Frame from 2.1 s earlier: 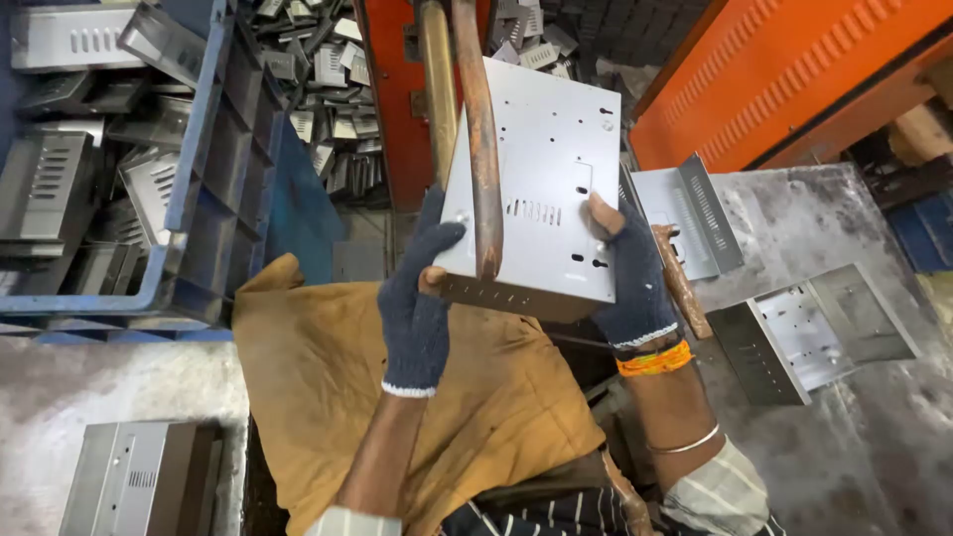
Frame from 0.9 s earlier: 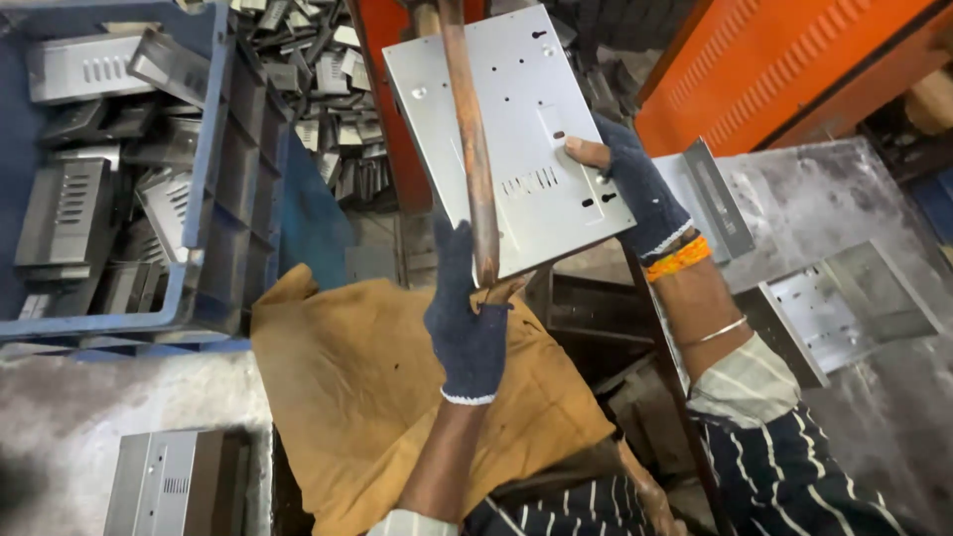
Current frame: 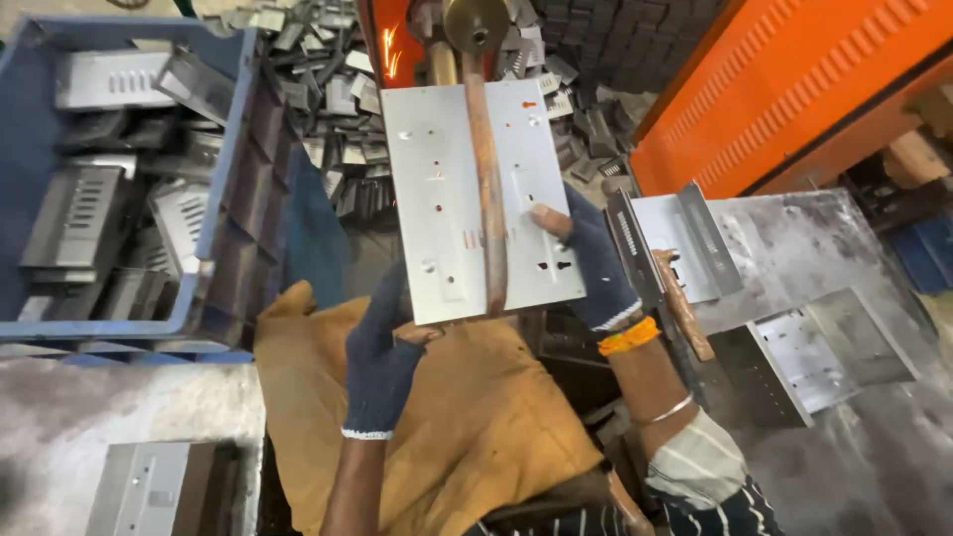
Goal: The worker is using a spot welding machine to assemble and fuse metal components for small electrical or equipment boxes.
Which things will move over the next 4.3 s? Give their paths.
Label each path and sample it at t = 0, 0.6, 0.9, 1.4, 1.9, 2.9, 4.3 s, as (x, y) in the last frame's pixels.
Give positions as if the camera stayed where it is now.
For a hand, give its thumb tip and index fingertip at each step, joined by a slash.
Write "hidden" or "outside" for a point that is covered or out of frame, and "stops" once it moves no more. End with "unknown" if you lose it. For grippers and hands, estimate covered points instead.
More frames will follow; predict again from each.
grey sheet-metal box chassis: (479, 201) (441, 193) (506, 241) (555, 243) (550, 255) (478, 382) (401, 214)
left hand: (433, 327)/(401, 263) (366, 302)/(360, 279) (446, 293)/(407, 280) (474, 296)/(434, 206) (477, 318)/(457, 237) (384, 369)/(390, 408) (469, 238)/(444, 238)
right hand: (539, 212)/(521, 185) (509, 216)/(501, 178) (558, 268)/(586, 226) (513, 237)/(541, 260) (523, 266)/(545, 274) (575, 325)/(563, 307) (543, 240)/(523, 203)

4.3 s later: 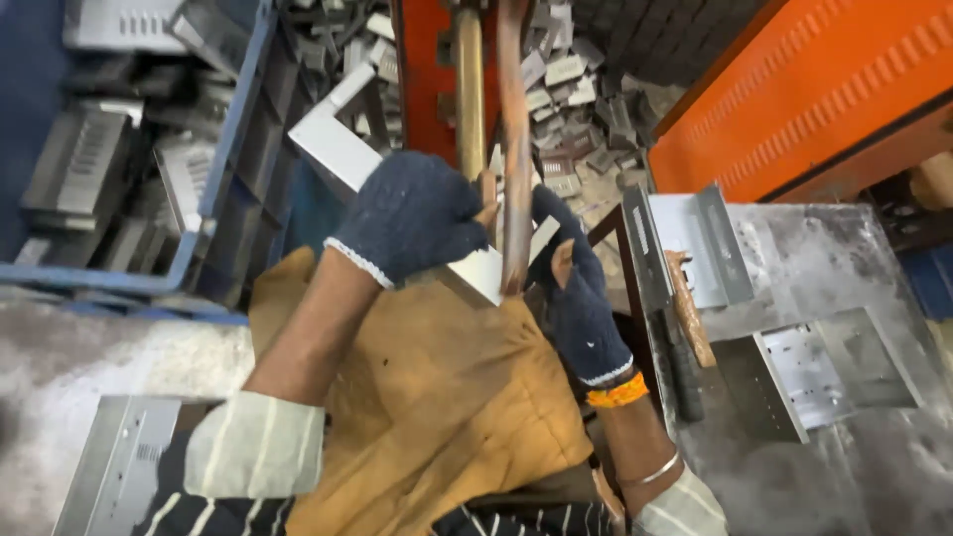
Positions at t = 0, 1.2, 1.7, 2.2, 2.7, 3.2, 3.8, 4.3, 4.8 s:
grey sheet-metal box chassis: (417, 201) (874, 370) (830, 371) stops
grey sheet-metal box chassis: (127, 465) (127, 465) (127, 465) (76, 531) outside (258, 250) (263, 250) (676, 177) (542, 243)
small louvered metal end panel: hidden hidden hidden hidden hidden hidden (66, 144) (269, 322) (385, 323)
left hand: (485, 230)/(458, 227) (754, 472)/(787, 461) (492, 358)/(501, 346) (158, 514)/(126, 503) outside (153, 217)/(148, 209) (69, 155)/(12, 155) (219, 222)/(236, 219) (357, 291)/(410, 293)
right hand: (564, 238)/(544, 196) outside/(944, 435) (557, 342)/(560, 344) (249, 490)/(274, 473) (210, 411)/(253, 357) (381, 328)/(424, 316) (372, 330)/(412, 316) (547, 457)/(553, 404) (597, 287)/(570, 252)

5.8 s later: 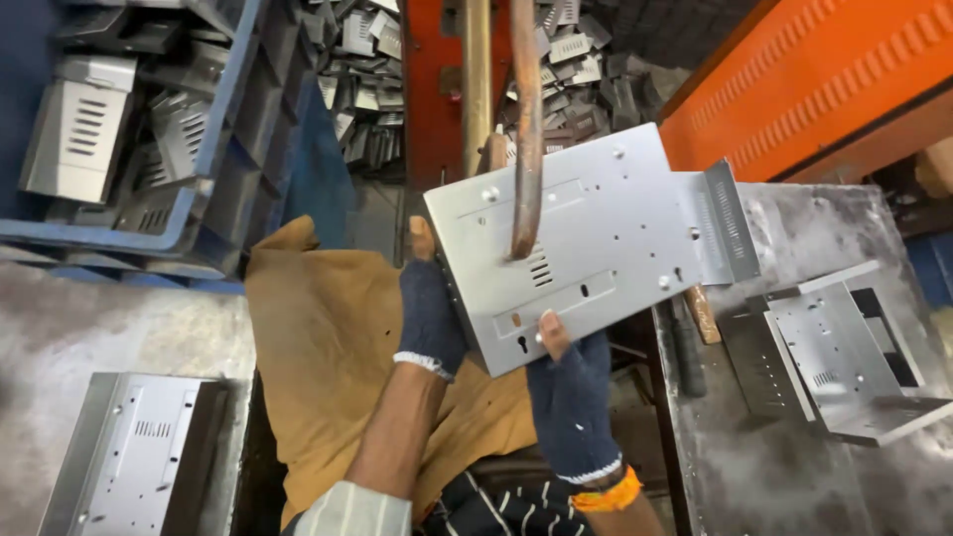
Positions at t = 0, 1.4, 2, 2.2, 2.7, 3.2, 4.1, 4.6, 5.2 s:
grey sheet-metal box chassis: (563, 246) (575, 138) (574, 189) (592, 167) (589, 148) (577, 136) (545, 140) (483, 144) (532, 200)
small louvered metal end panel: (454, 290) (455, 187) (534, 295) (555, 282) hidden hidden hidden hidden hidden
left hand: (415, 227)/(463, 227) (500, 239)/(439, 169) (456, 247)/(469, 203) (485, 232)/(501, 204) (477, 248)/(487, 229) (530, 268)/(505, 214) (482, 276)/(445, 202) (404, 276)/(377, 219) (471, 248)/(422, 224)
right hand: (544, 323)/(555, 290) (565, 210)/(578, 176) (634, 220)/(618, 184) (646, 197)/(628, 161) (631, 198)/(632, 153) (644, 157)/(617, 128) (600, 155)/(577, 127) (535, 167)/(528, 132) (591, 216)/(588, 183)

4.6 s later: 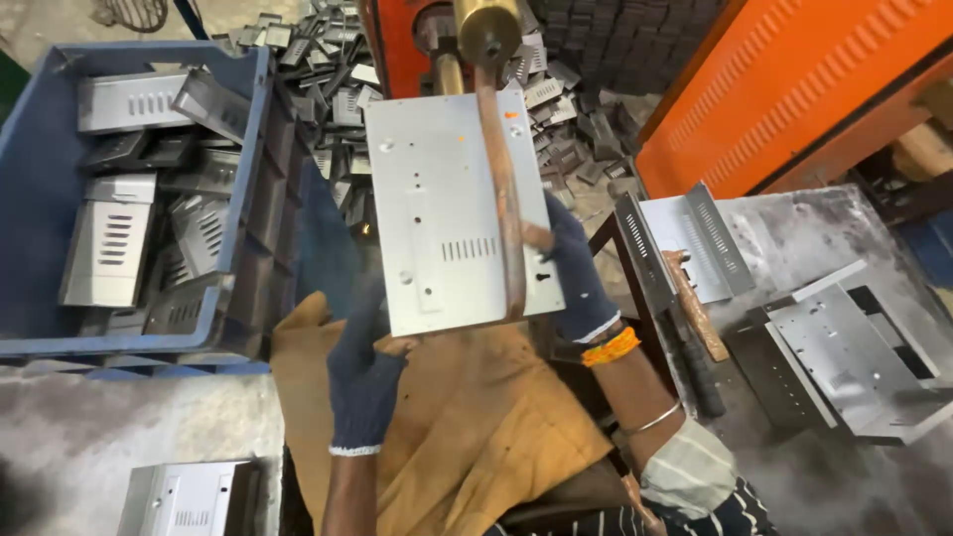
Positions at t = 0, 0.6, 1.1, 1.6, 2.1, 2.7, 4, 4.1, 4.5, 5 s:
grey sheet-metal box chassis: (465, 211) (564, 286) (602, 293) (583, 280) (588, 300) (522, 463) (411, 238) (422, 212) (467, 290) (786, 423)
left hand: (410, 338)/(379, 289) (466, 305)/(420, 289) (504, 317)/(452, 233) (504, 337)/(467, 236) (489, 310)/(456, 221) (394, 373)/(411, 398) (472, 264)/(449, 264) (479, 234)/(459, 231) (489, 265)/(459, 290) (830, 484)/(832, 444)
right hand: (512, 228)/(503, 194) (573, 258)/(567, 227) (545, 256)/(567, 275) (536, 262)/(569, 289) (535, 252)/(559, 269) (582, 342)/(574, 312) (524, 301)/(521, 239) (540, 257)/(530, 220) (554, 276)/(532, 241) (952, 400)/(907, 403)

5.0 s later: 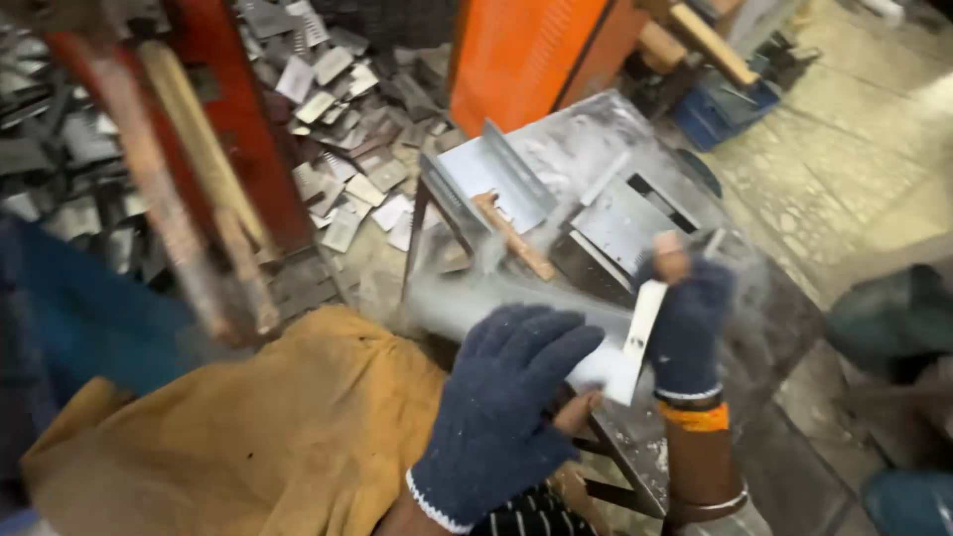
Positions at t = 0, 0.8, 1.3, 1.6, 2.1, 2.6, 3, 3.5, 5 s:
grey sheet-metal box chassis: (551, 328) (682, 191) (592, 236) stops
grey sheet-metal box chassis: outside outside outside outside hidden outside outside outside (199, 203)
left hand: (583, 371)/(577, 334) (504, 307)/(509, 295) outside/(92, 526) outside outside outside outside outside (166, 372)/(217, 345)
right hand: (676, 249)/(652, 264) (595, 220)/(610, 204) (165, 510)/(172, 496) outside outside (107, 420)/(142, 364) (159, 412)/(210, 369) (118, 417)/(163, 364) (371, 214)/(354, 199)

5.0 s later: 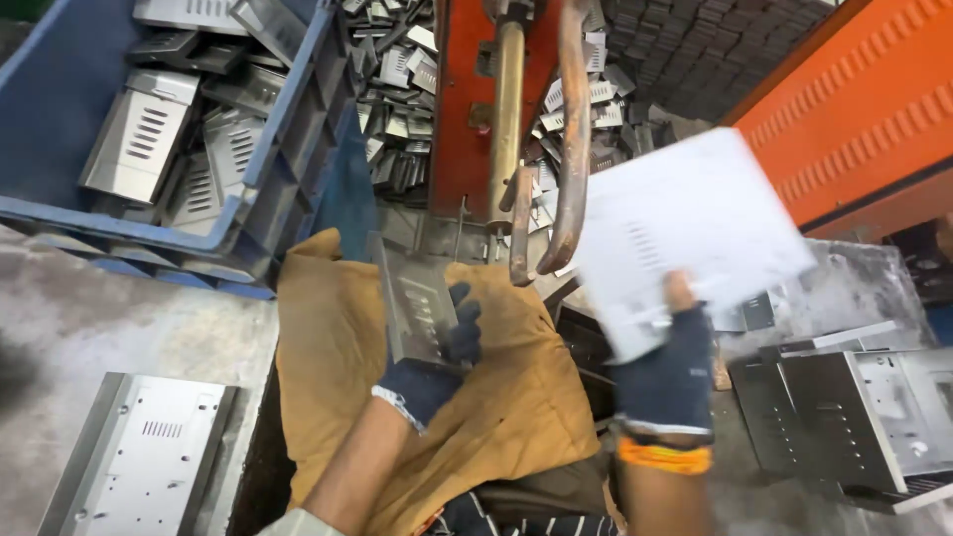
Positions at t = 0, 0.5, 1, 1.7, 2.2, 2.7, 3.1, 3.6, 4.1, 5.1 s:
grey sheet-metal box chassis: (685, 238) (632, 251) (597, 269) (588, 293) (586, 205) (585, 193) (590, 201) (614, 241) (615, 208) (584, 182)
small louvered metal end panel: (417, 305) (436, 310) (463, 301) (483, 322) (478, 231) (482, 219) (486, 236) (556, 338) hidden hidden
left hand: (415, 287)/(458, 290) (427, 309)/(461, 315) (426, 293)/(470, 288) (461, 287)/(491, 285) (517, 266)/(451, 190) (514, 251)/(460, 181) (478, 263)/(456, 201) (500, 280)/(526, 256) (498, 285)/(515, 271) (521, 307)/(481, 235)
right hand: (681, 279)/(655, 253) (643, 297)/(616, 262) (597, 323)/(594, 300) (581, 356)/(584, 326) (578, 276)/(574, 247) (581, 270)/(564, 261) (591, 268)/(576, 243) (655, 273)/(632, 244) (642, 265)/(646, 230) (629, 214)/(613, 184)

